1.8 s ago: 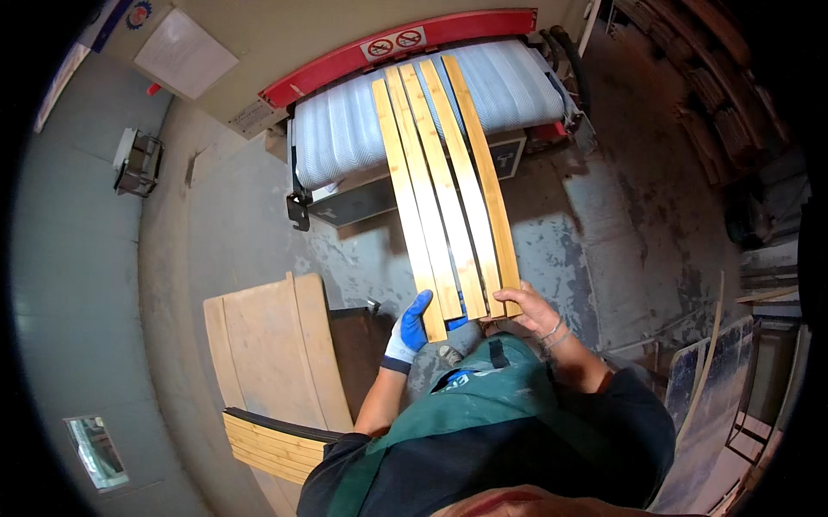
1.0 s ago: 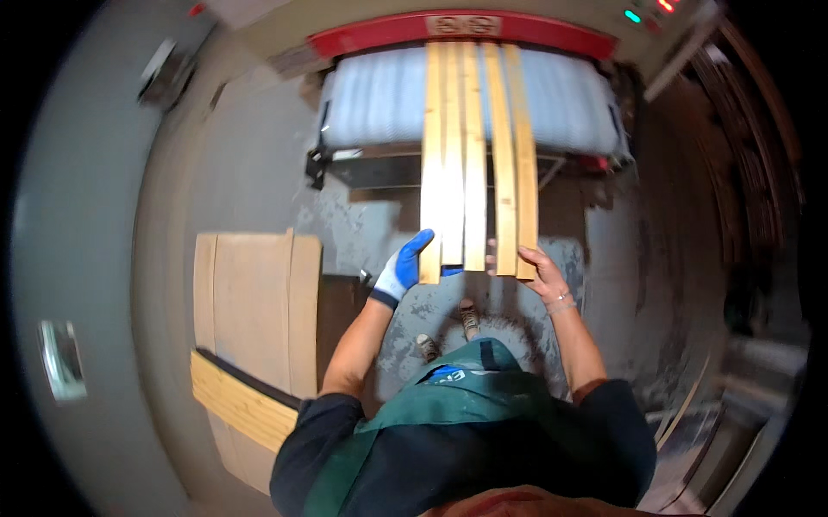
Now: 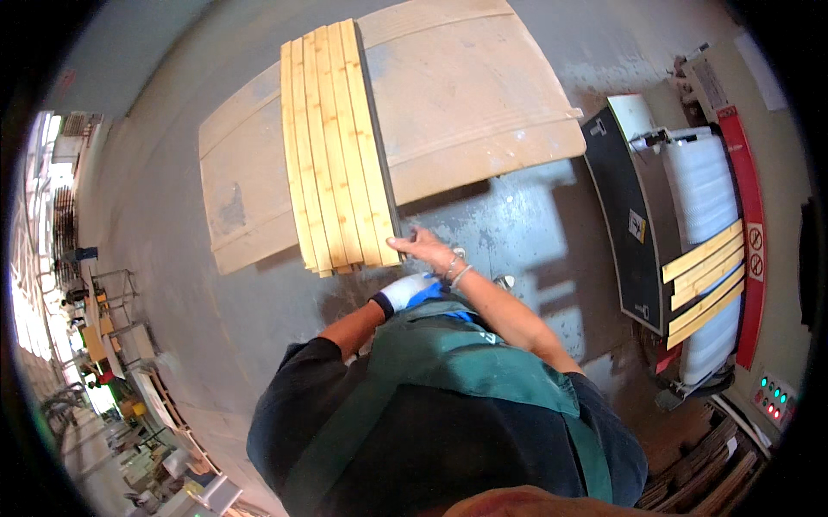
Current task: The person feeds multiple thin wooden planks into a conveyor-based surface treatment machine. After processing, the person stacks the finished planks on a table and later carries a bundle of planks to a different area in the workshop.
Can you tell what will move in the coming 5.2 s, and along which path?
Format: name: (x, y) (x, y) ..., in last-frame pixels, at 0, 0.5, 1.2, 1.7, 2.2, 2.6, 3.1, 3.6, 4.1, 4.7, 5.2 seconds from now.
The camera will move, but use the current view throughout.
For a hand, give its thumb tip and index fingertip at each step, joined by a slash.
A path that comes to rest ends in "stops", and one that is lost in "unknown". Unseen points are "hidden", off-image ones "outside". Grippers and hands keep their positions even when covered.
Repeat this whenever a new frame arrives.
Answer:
bundle of thin wooden planks: (367, 145) (435, 161) (594, 264) (610, 344) (617, 337) (638, 344) (656, 338) (678, 331) (698, 322) (708, 290) (708, 290)
left hand: (439, 288)/(448, 285) (459, 255)/(473, 253) (549, 257)/(548, 260) (580, 319)/(578, 320) (506, 330)/(517, 329) (541, 325)/(531, 321) (554, 281)/(555, 289) (583, 271)/(584, 279) (612, 264)/(611, 278) (542, 229)/(556, 245) (415, 288)/(425, 293)
right hand: (392, 240)/(410, 233) (512, 273)/(512, 269) (499, 372)/(535, 358) (482, 363)/(495, 355) (503, 336)/(508, 330) (525, 338)/(528, 337) (556, 340)/(566, 332) (583, 339)/(590, 328) (620, 340)/(621, 321) (584, 300)/(577, 296) (365, 249)/(395, 231)

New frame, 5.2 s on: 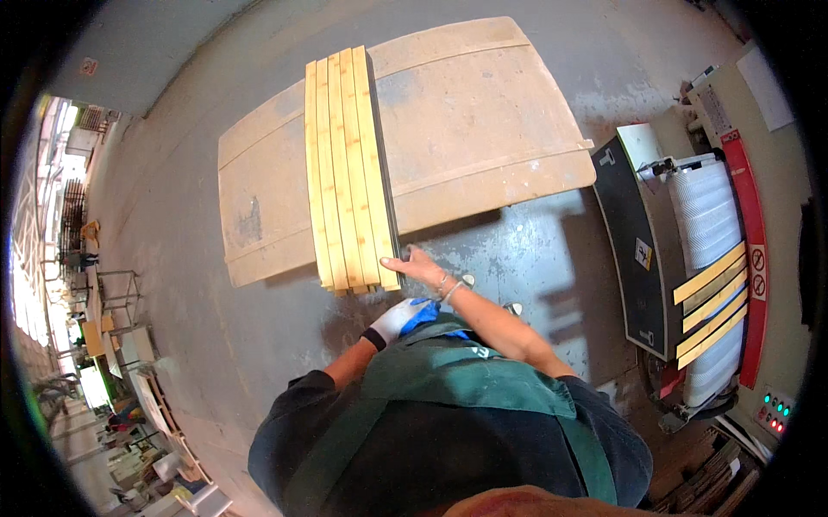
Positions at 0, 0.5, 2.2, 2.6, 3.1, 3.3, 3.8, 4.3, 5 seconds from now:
bundle of thin wooden planks: (370, 165) (457, 191) (621, 344) (632, 347) (656, 349) (663, 345) (682, 333) (683, 328) (709, 322)
left hand: (429, 305)/(439, 311) (458, 271)/(478, 270) (520, 345)/(525, 349) (544, 328)/(538, 327) (567, 309)/(568, 314) (576, 305)/(576, 312) (604, 298)/(603, 309) (629, 300)/(628, 317) (433, 308)/(441, 312)
right hand: (383, 262)/(412, 248) (516, 293)/(521, 280) (513, 354)/(516, 349) (530, 355)/(534, 353) (567, 371)/(573, 360) (576, 371)/(582, 358) (603, 369)/(610, 351) (633, 382)/(632, 357) (474, 281)/(466, 283)

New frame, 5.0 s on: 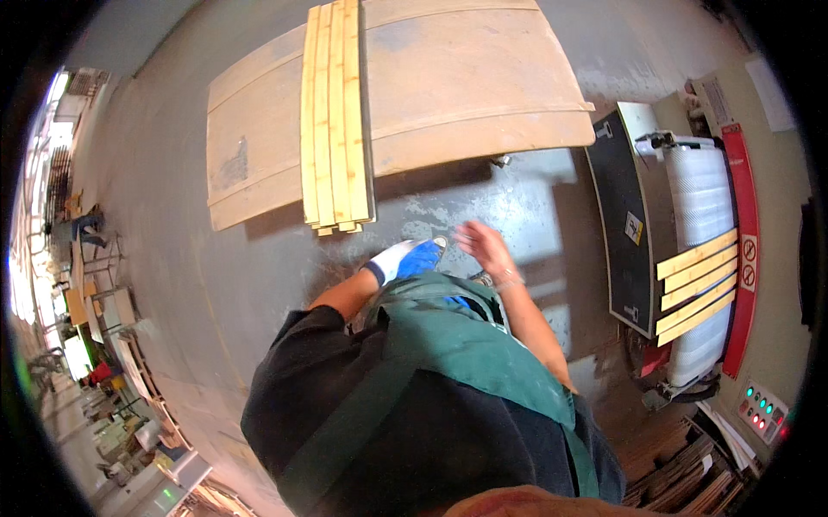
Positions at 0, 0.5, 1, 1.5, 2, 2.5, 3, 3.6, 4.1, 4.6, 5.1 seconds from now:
bundle of thin wooden planks: (353, 114) (370, 107) (462, 204) (582, 253) (599, 304) (618, 298) (637, 306) (661, 301) (671, 282) (724, 278) (724, 278)
left hand: (429, 251)/(437, 256) (407, 252)/(417, 251) (467, 207)/(473, 211) (566, 266)/(565, 269) (534, 298)/(538, 301) (536, 288)/(530, 290) (556, 268)/(557, 276) (589, 254)/(589, 262) (611, 242)/(611, 252) (571, 224)/(577, 241) (401, 261)/(408, 257)
right hand: (475, 224)/(464, 227) (393, 212)/(399, 213) (497, 325)/(503, 310) (470, 332)/(498, 322) (484, 319)/(495, 314) (511, 309)/(516, 308) (545, 324)/(550, 316) (583, 331)/(587, 311) (613, 330)/(613, 304) (617, 329)/(611, 311) (379, 205)/(385, 211)

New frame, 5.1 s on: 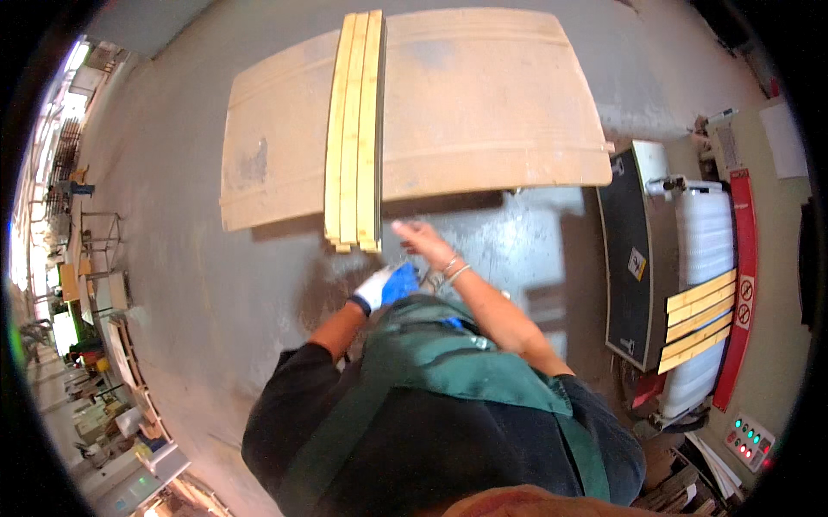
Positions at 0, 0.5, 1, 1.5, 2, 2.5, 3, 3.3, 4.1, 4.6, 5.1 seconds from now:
bundle of thin wooden planks: (367, 129) (420, 148) (522, 249) (619, 321) (624, 347) (646, 347) (667, 350) (679, 350) (697, 325) (732, 327) (732, 327)
left hand: (414, 286)/(421, 282) (425, 250)/(442, 258) (507, 244)/(512, 250) (589, 321)/(584, 325) (531, 337)/(533, 341) (557, 320)/(553, 322) (582, 299)/(579, 305) (597, 294)/(595, 301) (631, 281)/(628, 292) (593, 259)/(595, 276) (399, 274)/(414, 274)
right hand: (400, 227)/(404, 233) (458, 261)/(457, 262) (516, 367)/(522, 351) (488, 366)/(510, 364) (506, 349)/(514, 343) (537, 344)/(539, 343) (567, 356)/(573, 346) (582, 357)/(587, 344) (627, 355)/(627, 334) (625, 366)/(623, 344) (398, 233)/(399, 243)

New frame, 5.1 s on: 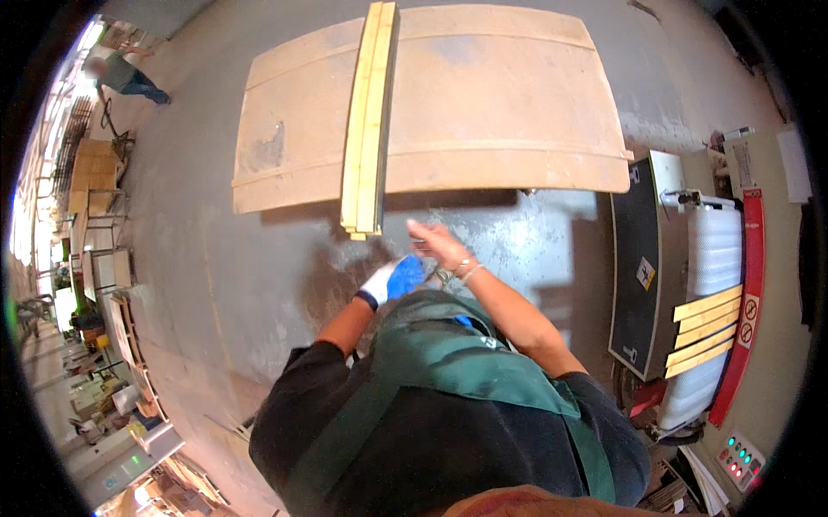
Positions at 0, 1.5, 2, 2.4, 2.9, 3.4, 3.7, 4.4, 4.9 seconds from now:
bundle of thin wooden planks: (373, 119) (632, 310) (628, 342) (644, 337) (656, 340) (670, 337) (680, 333) (683, 325) (717, 329)
left hand: (410, 265)/(425, 266) (604, 311)/(598, 315) (552, 328)/(557, 330) (562, 318)/(556, 318) (588, 297)/(584, 304) (611, 289)/(609, 296) (627, 287)/(624, 297) (644, 280)/(641, 302) (434, 257)/(448, 267)
right hand: (413, 225)/(413, 234) (503, 364)/(519, 359) (520, 345)/(527, 338) (542, 339)/(541, 338) (573, 351)/(577, 344) (595, 354)/(597, 345) (609, 357)/(614, 343) (641, 380)/(641, 353) (517, 253)/(504, 253)

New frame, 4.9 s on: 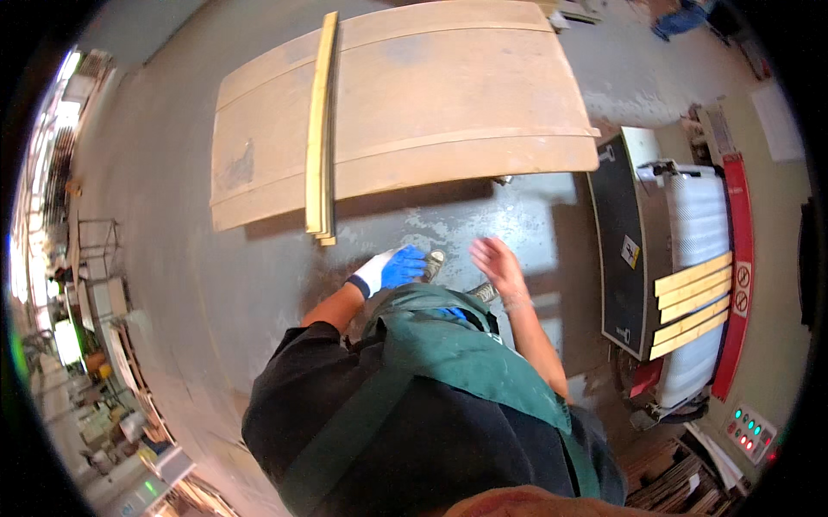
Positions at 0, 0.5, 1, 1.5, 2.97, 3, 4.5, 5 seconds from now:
bundle of thin wooden planks: (318, 125) (318, 117) (382, 163) (503, 188) (623, 307) (624, 306) (659, 297) (670, 283)
left hand: (412, 251)/(428, 259) (361, 287)/(363, 283) (370, 176)/(404, 183) (511, 199)/(522, 208) (551, 304)/(547, 306) (551, 300)/(549, 302) (620, 267)/(618, 276) (579, 230)/(576, 249)
right hand: (495, 241)/(483, 242) (314, 217)/(328, 231) (437, 275)/(437, 269) (472, 331)/(510, 312) (528, 323)/(533, 322) (531, 325)/(536, 323) (615, 352)/(619, 332) (520, 402)/(520, 394)

